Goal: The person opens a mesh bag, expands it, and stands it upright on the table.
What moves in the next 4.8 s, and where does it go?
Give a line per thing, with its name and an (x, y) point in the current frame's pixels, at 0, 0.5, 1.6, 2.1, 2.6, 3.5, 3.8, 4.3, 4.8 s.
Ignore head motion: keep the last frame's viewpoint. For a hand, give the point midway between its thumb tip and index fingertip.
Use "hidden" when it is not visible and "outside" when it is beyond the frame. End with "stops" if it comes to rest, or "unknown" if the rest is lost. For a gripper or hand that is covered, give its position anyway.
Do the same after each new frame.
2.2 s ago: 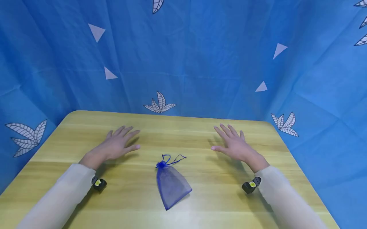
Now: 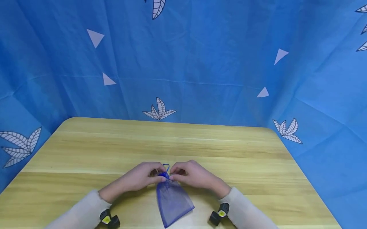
blue mesh drawstring bag: (173, 200) (171, 200) (175, 178) (176, 178) (173, 179) (175, 180) (174, 180) (173, 178) (173, 177)
left hand: (169, 175) (169, 174) (170, 157) stops
right hand: (171, 176) (170, 177) (181, 160) stops

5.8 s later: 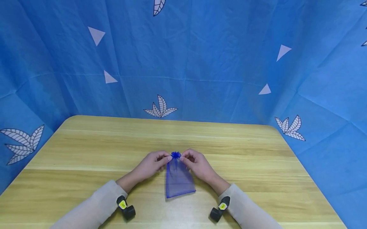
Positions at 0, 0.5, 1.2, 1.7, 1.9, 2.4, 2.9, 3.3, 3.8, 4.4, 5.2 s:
blue mesh drawstring bag: (179, 177) (176, 177) (178, 178) (178, 177) (178, 176) (177, 174) (176, 172) (174, 169) (173, 169) (174, 174) (174, 167)
left hand: (173, 159) (172, 158) (173, 158) (172, 158) (171, 157) (170, 155) (169, 153) (168, 151) (167, 150) (170, 154) (166, 150)
right hand: (182, 158) (182, 157) (180, 158) (181, 160) (182, 159) (184, 158) (185, 157) (186, 155) (187, 154) (185, 155) (188, 150)

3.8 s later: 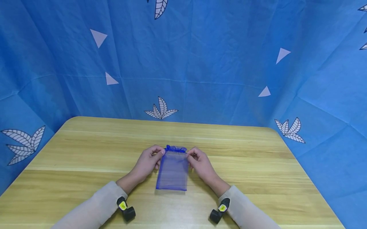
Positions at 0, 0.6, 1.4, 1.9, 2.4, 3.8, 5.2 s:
blue mesh drawstring bag: (173, 170) (174, 175) (175, 168) (175, 171) (174, 169) (162, 178) (166, 181)
right hand: (187, 156) (185, 157) (189, 151) (188, 153) (188, 152) (181, 164) (185, 165)

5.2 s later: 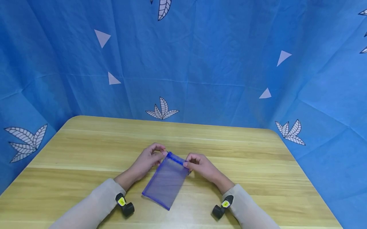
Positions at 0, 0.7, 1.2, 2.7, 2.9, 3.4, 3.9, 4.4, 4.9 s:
blue mesh drawstring bag: (167, 181) (169, 189) (173, 191) (175, 187) (175, 185) (179, 182) (175, 180) (178, 177) (175, 176)
left hand: (168, 150) (175, 166) (171, 169) (172, 160) (172, 158) (172, 159) (170, 156) stops
right hand: (186, 165) (184, 168) (185, 168) (187, 163) (188, 161) (188, 156) stops

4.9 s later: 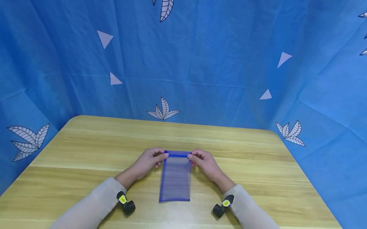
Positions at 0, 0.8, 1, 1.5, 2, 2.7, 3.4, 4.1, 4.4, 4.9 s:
blue mesh drawstring bag: (176, 176) (175, 165) (173, 160) (175, 156) (181, 154) (178, 153) (180, 152) (179, 156) (179, 161) (180, 165)
left hand: (169, 156) (163, 146) (159, 144) (163, 142) (172, 155) (167, 150) (170, 154) (169, 152) (170, 151) (172, 153)
right hand: (190, 157) (188, 162) (187, 165) (189, 161) (193, 154) (194, 152) (193, 153) stops

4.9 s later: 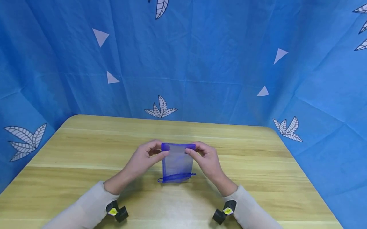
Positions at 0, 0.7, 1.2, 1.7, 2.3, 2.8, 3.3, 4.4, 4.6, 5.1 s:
blue mesh drawstring bag: (177, 163) (172, 169) (171, 171) (171, 172) (171, 172) (173, 172) (172, 169) (170, 171) (170, 169) (167, 164)
left hand: (170, 151) (175, 155) (174, 156) (175, 159) (175, 161) (173, 161) (170, 159) (172, 157) (171, 156) (168, 153)
right hand: (188, 150) (181, 155) (180, 157) (178, 159) (179, 159) (182, 158) (184, 156) (184, 156) (184, 154) (186, 149)

